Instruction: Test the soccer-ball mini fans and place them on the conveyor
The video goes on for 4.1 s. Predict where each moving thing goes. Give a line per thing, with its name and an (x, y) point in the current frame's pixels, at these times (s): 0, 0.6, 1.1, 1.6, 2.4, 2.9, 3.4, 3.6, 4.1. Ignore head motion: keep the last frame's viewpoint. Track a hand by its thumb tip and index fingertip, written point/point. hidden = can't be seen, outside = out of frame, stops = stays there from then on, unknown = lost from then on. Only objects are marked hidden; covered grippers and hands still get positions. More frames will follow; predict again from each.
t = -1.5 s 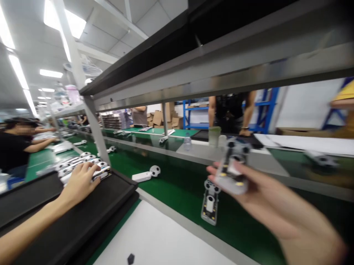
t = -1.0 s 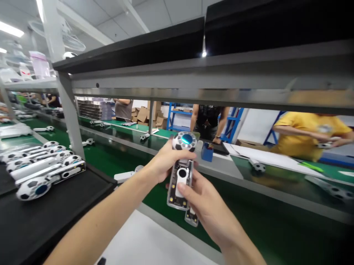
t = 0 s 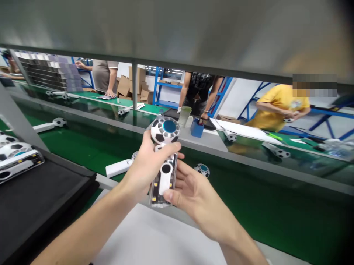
soccer-ball mini fan: (164, 162) (192, 142) hidden (174, 127) hidden hidden (191, 145) (188, 151) (211, 161)
soccer-ball mini fan: (202, 174) (202, 174) (202, 174) (227, 180) hidden hidden hidden hidden hidden
left hand: (180, 142)/(167, 133) (185, 144)/(187, 140) (170, 137)/(173, 141) (180, 146)/(178, 138) (197, 160)/(178, 125) (187, 154)/(169, 122) (178, 161)/(196, 151) (179, 169)/(202, 155) (216, 196)/(207, 159)
right hand: (160, 189)/(157, 161) (175, 171)/(176, 143) (211, 163)/(212, 162) (215, 179)/(220, 181) (216, 170)/(221, 141) (217, 164)/(238, 134) (270, 179)/(235, 148) (274, 189)/(236, 146) (236, 185)/(227, 149)

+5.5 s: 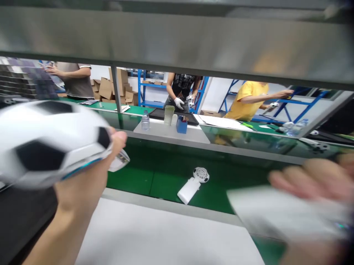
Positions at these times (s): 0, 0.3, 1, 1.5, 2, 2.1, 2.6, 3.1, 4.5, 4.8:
soccer-ball mini fan: hidden (135, 151) (130, 169) (145, 173) stops
soccer-ball mini fan: hidden (209, 163) (181, 181) (197, 184) stops
soccer-ball mini fan: (193, 185) (193, 185) (193, 185) (218, 188) (230, 162) (232, 156) (211, 153) (197, 152) (211, 154) (212, 154)
soccer-ball mini fan: (24, 129) (24, 129) (24, 129) (80, 158) (93, 157) (95, 158) (120, 145) (156, 140) (160, 147) (162, 150)

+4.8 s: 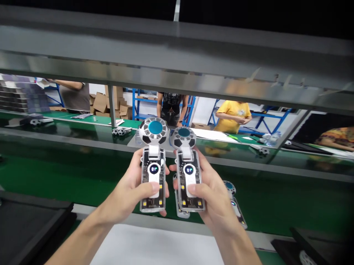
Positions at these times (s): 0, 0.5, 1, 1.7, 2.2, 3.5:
soccer-ball mini fan: (188, 169) (188, 170) (189, 172) (154, 201) (153, 204) (150, 206)
soccer-ball mini fan: (153, 166) (154, 168) (150, 164) (141, 148) (142, 150) (143, 152)
left hand: (163, 182)/(155, 153) (163, 184)/(156, 155) (159, 169)/(148, 146) (163, 170)/(160, 164) stops
right hand: (186, 182)/(190, 145) (185, 183)/(190, 144) (187, 173)/(187, 149) (153, 206)/(157, 162) (153, 205)/(156, 162) (154, 211)/(150, 169)

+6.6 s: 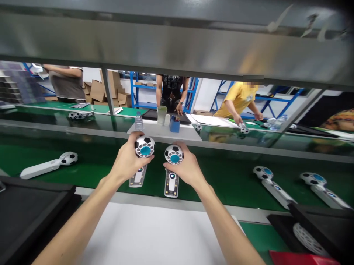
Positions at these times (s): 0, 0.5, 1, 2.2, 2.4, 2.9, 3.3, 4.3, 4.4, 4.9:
soccer-ball mini fan: (173, 171) (171, 173) (176, 175) (189, 170) stops
soccer-ball mini fan: (142, 160) (140, 166) (145, 173) (164, 176) stops
soccer-ball mini fan: (50, 166) (50, 166) (50, 166) (81, 156) (99, 129) (106, 168) (120, 169) (121, 173) (123, 172) (116, 172)
left hand: (152, 156)/(143, 136) (147, 158)/(143, 143) (145, 161)/(144, 154) (115, 145)/(111, 142) (126, 135)/(124, 129) (127, 127)/(139, 126) (154, 146)/(146, 127) (148, 137)/(145, 125) stops
right hand: (166, 164)/(172, 145) (172, 174)/(170, 158) (176, 181)/(175, 181) (170, 179)/(166, 169) (167, 175)/(164, 164) (144, 185)/(139, 171) (143, 185)/(141, 167) (142, 193)/(141, 160) (143, 198)/(141, 160) (144, 187)/(142, 160)

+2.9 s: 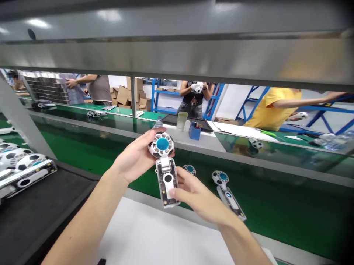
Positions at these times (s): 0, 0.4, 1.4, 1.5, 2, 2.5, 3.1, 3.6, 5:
soccer-ball mini fan: (165, 169) (170, 172) (172, 175) (172, 175) (169, 174) (168, 174) (167, 174) (186, 185) (249, 173)
left hand: (157, 131)/(166, 131) (183, 153)/(173, 132) (178, 143)/(173, 130) (179, 143)/(173, 130) (178, 143)/(172, 130) (178, 144)/(173, 131) (179, 144)/(174, 132) (172, 139)/(185, 146) (170, 148)/(173, 151)
right hand: (168, 190)/(162, 175) (168, 189)/(165, 171) (168, 197)/(167, 165) (169, 203)/(166, 164) (169, 192)/(167, 165) (170, 191)/(166, 165) (168, 190)/(167, 168) (169, 186)/(169, 174) (226, 163)/(228, 161)

